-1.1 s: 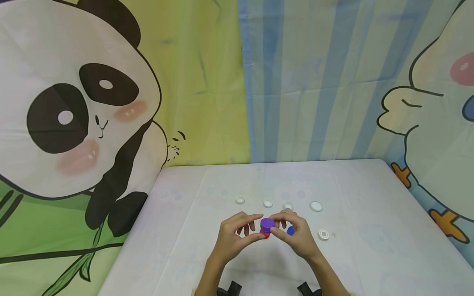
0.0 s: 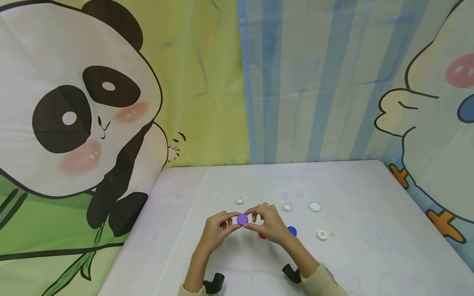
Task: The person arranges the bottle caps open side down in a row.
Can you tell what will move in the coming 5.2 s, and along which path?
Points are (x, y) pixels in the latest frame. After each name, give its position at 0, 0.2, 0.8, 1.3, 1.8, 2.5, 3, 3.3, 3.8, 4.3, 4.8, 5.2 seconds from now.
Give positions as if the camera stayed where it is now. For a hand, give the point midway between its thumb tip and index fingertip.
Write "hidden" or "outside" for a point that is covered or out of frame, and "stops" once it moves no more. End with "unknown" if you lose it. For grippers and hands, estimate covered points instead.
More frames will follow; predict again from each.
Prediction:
purple bottle cap: (242, 220) (238, 222) (236, 231) (237, 232) (237, 232) (237, 232) (237, 232) (237, 232) (237, 232) (237, 232) hidden hidden
white cap with blue logo: (239, 201) (239, 201) (239, 201) (239, 201) (239, 201) (240, 199) (244, 189) (249, 194) (257, 214) (263, 220) stops
left hand: (238, 222) (234, 225) (233, 233) (226, 231) (230, 199) (237, 200) (240, 191) (244, 196) (253, 218) (257, 223) (260, 223) (260, 225)
right hand: (242, 222) (238, 225) (237, 234) (242, 222) (240, 199) (241, 201) (245, 192) (251, 196) (260, 218) (265, 223) stops

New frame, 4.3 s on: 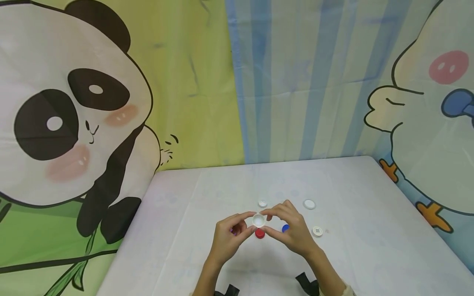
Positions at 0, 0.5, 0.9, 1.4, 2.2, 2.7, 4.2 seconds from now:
white cap with blue logo: (258, 220) (262, 221) (261, 223) (260, 221) (263, 225) (262, 222) (236, 200)
left hand: (253, 223) (256, 223) (256, 225) (255, 224) (258, 228) (258, 226) (233, 204)
right hand: (261, 223) (263, 224) (262, 226) (264, 222) (264, 226) (263, 225) (236, 203)

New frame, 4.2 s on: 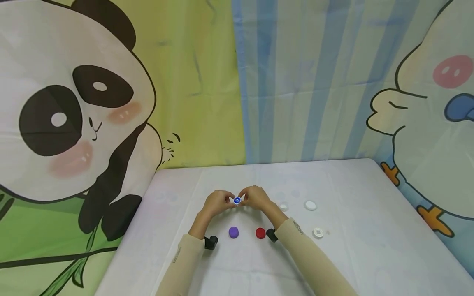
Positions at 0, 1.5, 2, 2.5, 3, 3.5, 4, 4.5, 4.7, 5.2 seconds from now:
white cap with green print: (265, 203) (265, 203) (266, 202) (268, 190) (274, 198) (272, 214) (273, 221) stops
left hand: (234, 204) (259, 203) (261, 205) (262, 193) (265, 203) (264, 220) (266, 227) stops
right hand: (237, 202) (265, 203) (265, 205) (266, 194) (271, 203) (270, 221) (271, 227) stops

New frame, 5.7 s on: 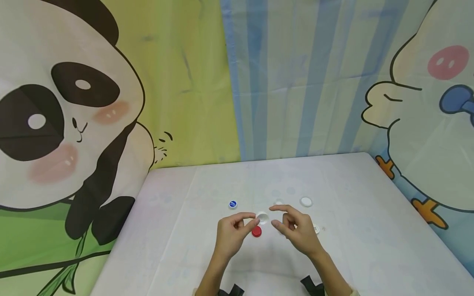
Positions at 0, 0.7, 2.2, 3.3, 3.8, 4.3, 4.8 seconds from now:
white cap with green print: (261, 218) (266, 223) (262, 215) (254, 203) (255, 204) hidden hidden
left hand: (257, 220) (260, 226) (258, 218) (251, 206) (253, 205) (273, 200) (276, 204)
right hand: (270, 219) (268, 223) (263, 217) (254, 206) (257, 205) (278, 201) (281, 205)

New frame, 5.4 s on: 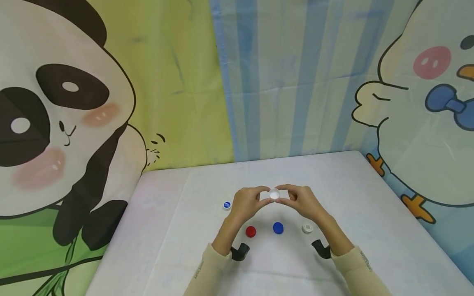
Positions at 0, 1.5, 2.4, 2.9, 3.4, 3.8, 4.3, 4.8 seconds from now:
small plain white cap: (274, 194) (266, 225) (262, 228) (261, 222) (266, 227) (266, 227) (265, 223) (273, 213)
left hand: (270, 197) (258, 227) (258, 229) (257, 226) (260, 231) (261, 232) (261, 228) (269, 215)
right hand: (275, 197) (268, 229) (265, 231) (267, 227) (270, 228) (270, 229) (268, 227) (275, 217)

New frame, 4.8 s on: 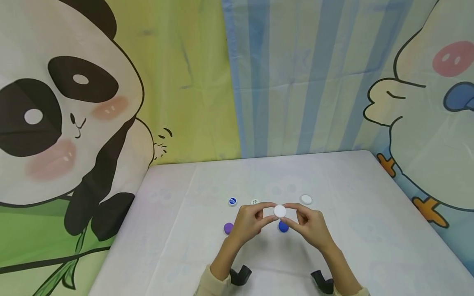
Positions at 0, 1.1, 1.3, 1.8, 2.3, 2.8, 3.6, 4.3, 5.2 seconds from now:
large plain white cap: (306, 199) hidden hidden hidden (306, 198) (307, 198) (312, 191) (290, 220) (283, 221)
left hand: (275, 214) (277, 203) (278, 204) (290, 200) (302, 201) (302, 202) (308, 192) (285, 222) (277, 225)
right hand: (282, 216) (284, 205) (284, 205) (298, 196) (312, 198) (310, 200) (319, 193) (296, 222) (288, 225)

